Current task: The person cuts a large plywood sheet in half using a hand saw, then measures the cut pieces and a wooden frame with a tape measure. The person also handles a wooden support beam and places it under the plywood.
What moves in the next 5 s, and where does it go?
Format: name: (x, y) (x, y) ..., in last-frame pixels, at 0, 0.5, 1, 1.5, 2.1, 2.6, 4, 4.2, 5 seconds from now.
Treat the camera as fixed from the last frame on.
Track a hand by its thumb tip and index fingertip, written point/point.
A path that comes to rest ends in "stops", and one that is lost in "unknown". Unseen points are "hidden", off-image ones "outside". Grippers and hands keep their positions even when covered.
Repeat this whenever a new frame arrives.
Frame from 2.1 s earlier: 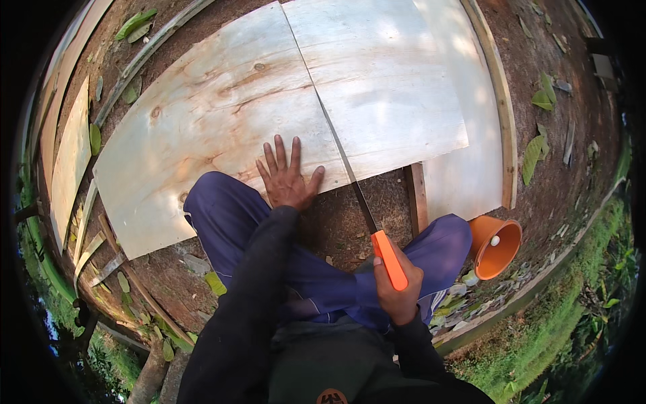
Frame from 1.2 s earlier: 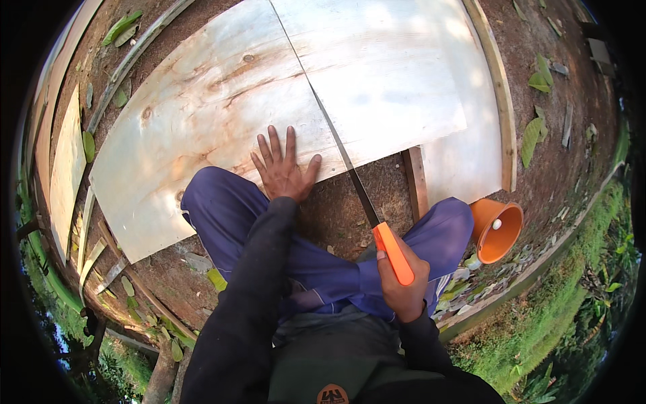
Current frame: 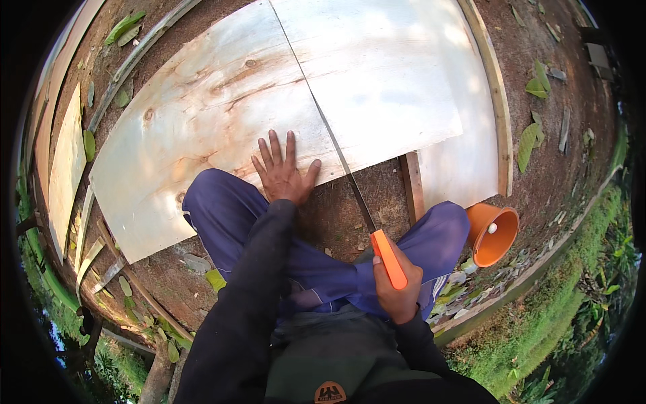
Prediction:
hand saw with orange handle: (361, 202) (351, 182) (341, 150) (353, 193) (350, 188) (347, 173) (359, 209) (355, 199) (352, 192)
right hand: (375, 259)/(383, 234) (356, 216)/(362, 192) (344, 186)/(352, 163) (361, 231)/(369, 208) (355, 216)/(362, 192) (352, 210)/(358, 186) (369, 256)/(378, 231) (366, 245)/(373, 221) (359, 231)/(366, 206)

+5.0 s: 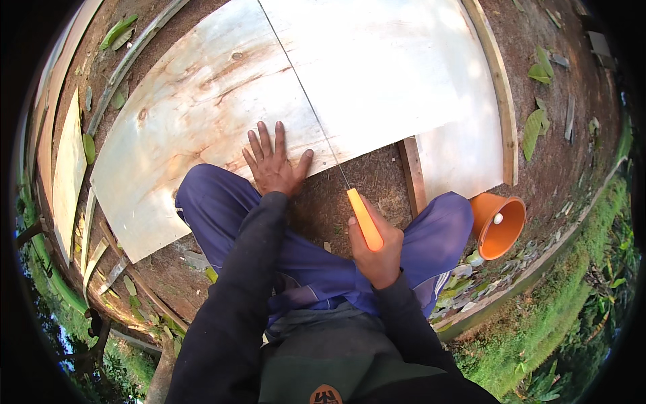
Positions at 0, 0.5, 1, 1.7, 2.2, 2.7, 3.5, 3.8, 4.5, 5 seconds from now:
hand saw with orange handle: (346, 183) (361, 212) (357, 212) (361, 215) (361, 208) (346, 177) (349, 177) (362, 215) (359, 217) (367, 221)
right hand: (354, 224)/(361, 197) (375, 266)/(382, 241) (366, 261)/(375, 235) (372, 266)/(381, 240) (373, 261)/(380, 236) (350, 210)/(359, 185) (354, 214)/(360, 191) (375, 267)/(381, 242) (368, 263)/(375, 236) (381, 277)/(388, 252)

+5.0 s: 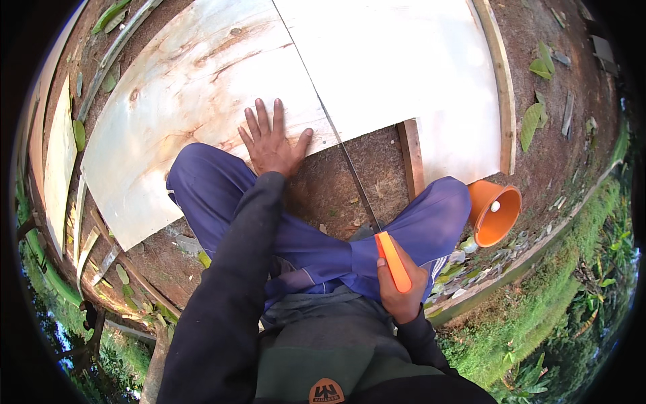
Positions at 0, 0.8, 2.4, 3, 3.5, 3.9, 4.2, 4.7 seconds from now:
hand saw with orange handle: (365, 202) (364, 204) (364, 213) (348, 158) (392, 130) (374, 136) (368, 147) (346, 161)
right hand: (380, 259)/(388, 234) (376, 255)/(386, 231) (373, 261)/(383, 237) (354, 197)/(362, 176) (384, 192)/(400, 173) (361, 202)/(382, 178) (352, 210)/(370, 183) (388, 153)/(399, 135)

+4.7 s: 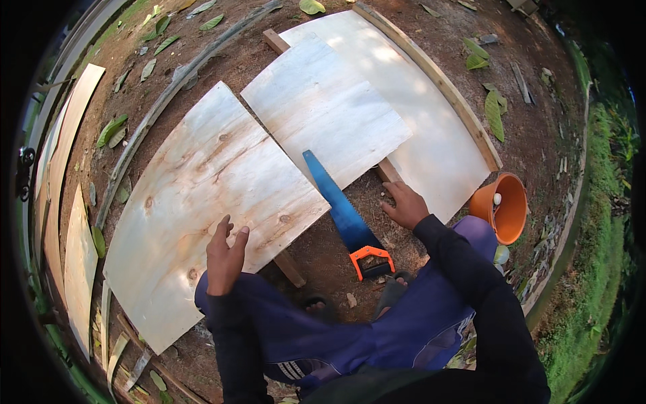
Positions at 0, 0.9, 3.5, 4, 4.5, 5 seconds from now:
large plywood panel with wooden side rails: (205, 205) (205, 205) (206, 209) (206, 215) (169, 285) (143, 205)
small plywood offcut: (325, 111) (357, 97) (399, 87) stops
left hand: (241, 227)/(227, 216) (199, 223)/(211, 217) (213, 305)/(220, 282) (205, 319)/(215, 293) (147, 375)/(136, 353) (90, 305)/(85, 261)
right hand: (384, 204)/(387, 185) (380, 111)/(385, 109) unknown

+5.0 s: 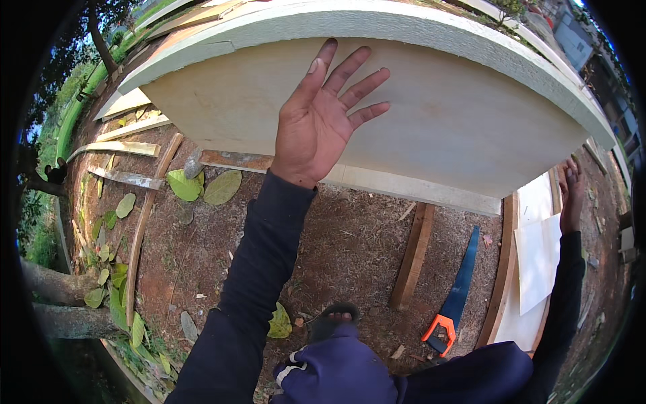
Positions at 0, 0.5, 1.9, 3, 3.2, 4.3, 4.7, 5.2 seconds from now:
large plywood panel with wooden side rails: (373, 116) (362, 110) (374, 199) (374, 188) (370, 185) (371, 174) (371, 160) (371, 160)
left hand: (304, 69)/(346, 59) (341, 196)/(331, 169) (332, 263)/(333, 243) (342, 250)/(342, 227) (348, 248)/(348, 224) (377, 284)/(370, 258) (343, 330)/(399, 330) (344, 315)/(362, 314)
right hand: (568, 168)/(574, 159) (518, 120)/(517, 125) (513, 198)/(513, 216) (514, 188)/(513, 191) (509, 185)/(510, 195) (500, 272)/(505, 255) (487, 280)/(493, 253) (486, 270)/(493, 251)

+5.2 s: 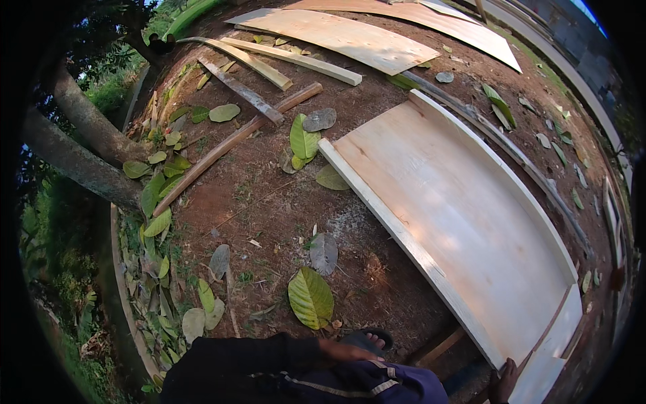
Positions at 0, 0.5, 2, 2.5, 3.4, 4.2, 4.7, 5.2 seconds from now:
black and yellow tape measure: hidden hidden outside outside outside (471, 383) (455, 298) (426, 251)
left hand: (372, 338)/(386, 345) (374, 334)/(372, 338) (430, 299)/(418, 302) (458, 274)/(440, 289) (376, 281)/(366, 291) (458, 356)/(448, 345) (449, 283)/(437, 290) (432, 252)/(425, 257)
right hand: (494, 370)/(509, 359) (491, 379)/(509, 365) outside outside outside (472, 363)/(465, 349) (434, 296)/(453, 281) (421, 256)/(427, 252)

